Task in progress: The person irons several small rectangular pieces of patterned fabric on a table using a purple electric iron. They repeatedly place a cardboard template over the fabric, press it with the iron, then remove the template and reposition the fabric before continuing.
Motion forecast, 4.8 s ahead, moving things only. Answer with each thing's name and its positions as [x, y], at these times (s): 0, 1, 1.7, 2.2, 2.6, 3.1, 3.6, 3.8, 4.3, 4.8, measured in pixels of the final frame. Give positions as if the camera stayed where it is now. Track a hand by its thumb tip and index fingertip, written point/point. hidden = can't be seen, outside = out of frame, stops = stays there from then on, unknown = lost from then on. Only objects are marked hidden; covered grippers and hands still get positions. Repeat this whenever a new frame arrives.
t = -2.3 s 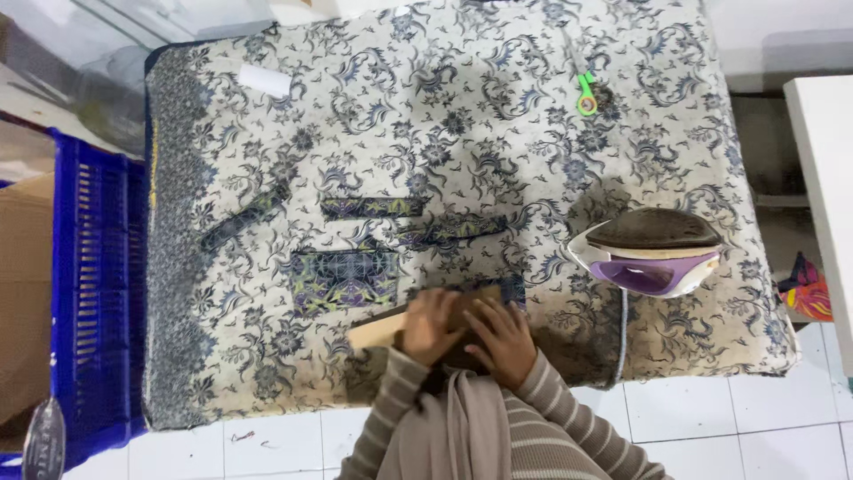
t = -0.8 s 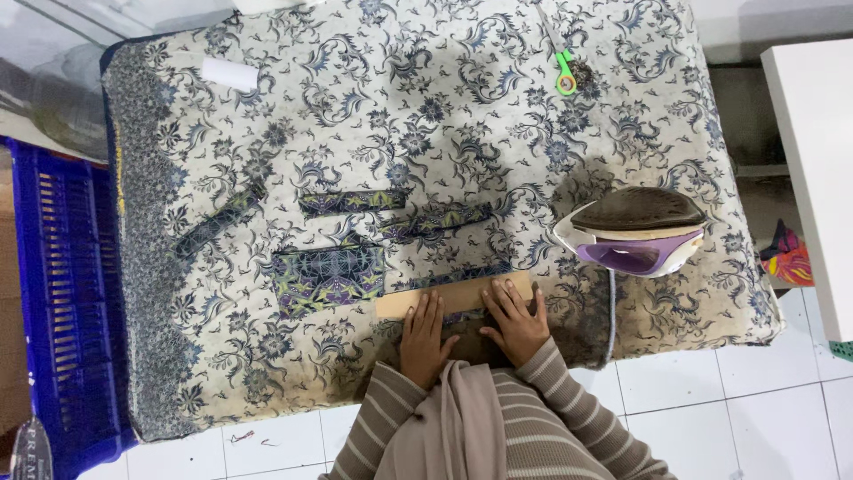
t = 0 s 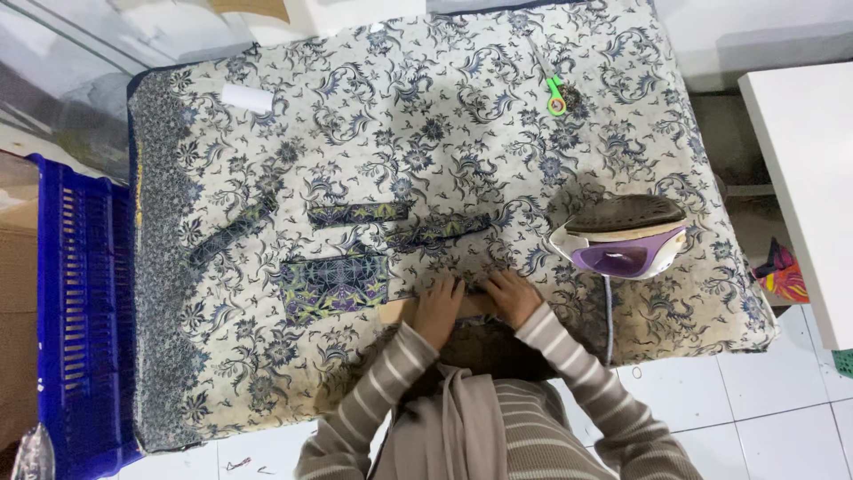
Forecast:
purple electric iron: [620, 239] [541, 263] [477, 269] [533, 268] [586, 291] [583, 339] [570, 331] [568, 330] [540, 329] [506, 331]
dark patterned fabric piece: [469, 289] [473, 305] [473, 305] [473, 305] [476, 311] [480, 316] [475, 317] [474, 317] hidden hidden
left hand: [451, 302]/[458, 280] [458, 319]/[461, 296] [442, 348]/[447, 336] [462, 337]/[461, 317] [462, 329]/[457, 317] [460, 311]/[457, 311] [464, 314]/[457, 313] [465, 315]/[459, 311] [450, 317]/[444, 310] [419, 313]/[415, 314]
right hand: [494, 303]/[483, 279] [517, 274]/[512, 246] [451, 296]/[444, 265] [509, 278]/[506, 255] [571, 295]/[581, 271] [562, 363]/[556, 326] [544, 352]/[545, 314] [540, 348]/[543, 312] [512, 348]/[514, 312] [476, 350]/[477, 315]

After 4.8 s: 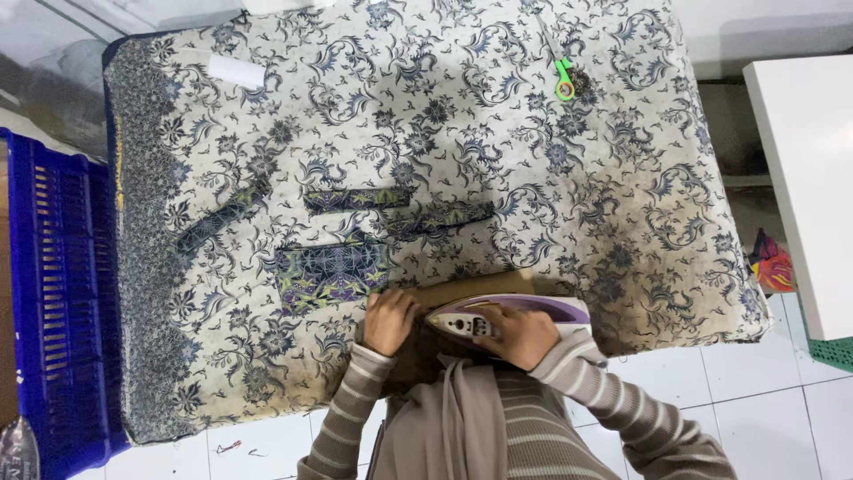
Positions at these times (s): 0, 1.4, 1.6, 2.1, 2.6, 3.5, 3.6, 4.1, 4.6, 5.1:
purple electric iron: [508, 323] [608, 229] stops
cardboard template strip: [457, 289] [445, 289] [334, 301] [302, 330] stops
dark patterned fabric piece: hidden [470, 295] [470, 295] [466, 293] [469, 291] [472, 305] [473, 304] [476, 302] [485, 301] [492, 301]
left hand: [417, 302]/[413, 302] [381, 314]/[385, 309] [285, 346]/[282, 332] [439, 346]/[443, 339] [442, 312]/[439, 308] [438, 309]/[435, 309] [436, 307]/[434, 306] [444, 308]/[440, 297] [472, 308]/[476, 295] [492, 334]/[490, 300]
right hand: [477, 341]/[478, 306] [642, 272]/[651, 268] [570, 284]/[573, 287] [511, 315]/[506, 309] [510, 312]/[508, 301] [513, 302]/[514, 296] [514, 298]/[512, 292] [515, 294]/[518, 289] [503, 328]/[502, 301] [500, 329]/[504, 297]

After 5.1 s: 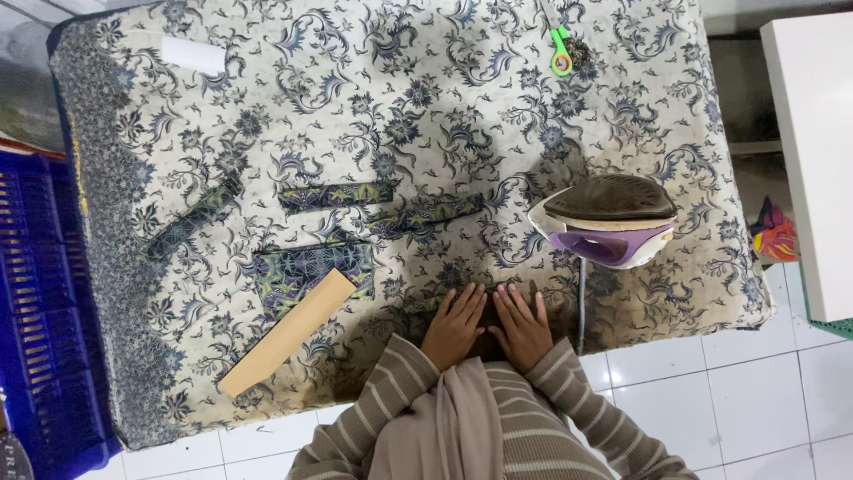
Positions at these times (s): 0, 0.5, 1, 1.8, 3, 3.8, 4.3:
purple electric iron: [605, 221] [605, 218] [562, 330] [572, 313] [535, 296] [511, 295] [487, 294]
dark patterned fabric piece: [485, 295] [469, 294] [469, 294] [474, 296] [445, 298] [422, 308] [407, 307]
left hand: [485, 330]/[483, 294] [488, 328]/[487, 292] [485, 321]/[486, 291] [463, 294]/[454, 294] [433, 297]/[420, 292] [408, 303]/[400, 305] [400, 302]/[397, 303]
right hand: [493, 325]/[497, 293] [594, 254]/[626, 231] [570, 342]/[567, 304] [570, 339]/[560, 301] [526, 317]/[510, 278] [507, 320]/[490, 291] [480, 322]/[456, 278]

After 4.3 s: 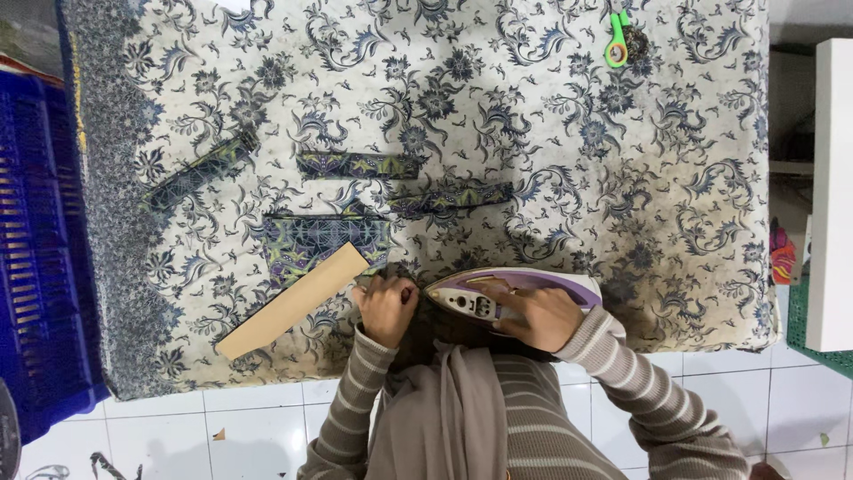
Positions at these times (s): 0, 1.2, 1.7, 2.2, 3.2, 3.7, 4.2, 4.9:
purple electric iron: [513, 300] [643, 224] [638, 238] [641, 236] [648, 233] [650, 230] [646, 225] [651, 222]
dark patterned fabric piece: [420, 296] [481, 270] [470, 187] [477, 181] [476, 173] [467, 170] [474, 120] [463, 120]
folded patterned fabric strip: [452, 200] [452, 200] [452, 200] [452, 200] [481, 187] [468, 179] [475, 127] [460, 126]
left hand: [413, 291]/[410, 292] [464, 279]/[465, 264] [452, 194]/[452, 178] [466, 203]/[464, 166] [499, 186]/[497, 146] [491, 175]/[485, 148] [481, 112]/[483, 78] [350, 258]/[341, 238]
right hand: [500, 327]/[481, 278] [679, 264]/[686, 229] [686, 285]/[675, 232] [689, 282]/[682, 229] [694, 280]/[681, 226] [701, 280]/[689, 225] [700, 274]/[685, 220] [692, 265]/[661, 223]

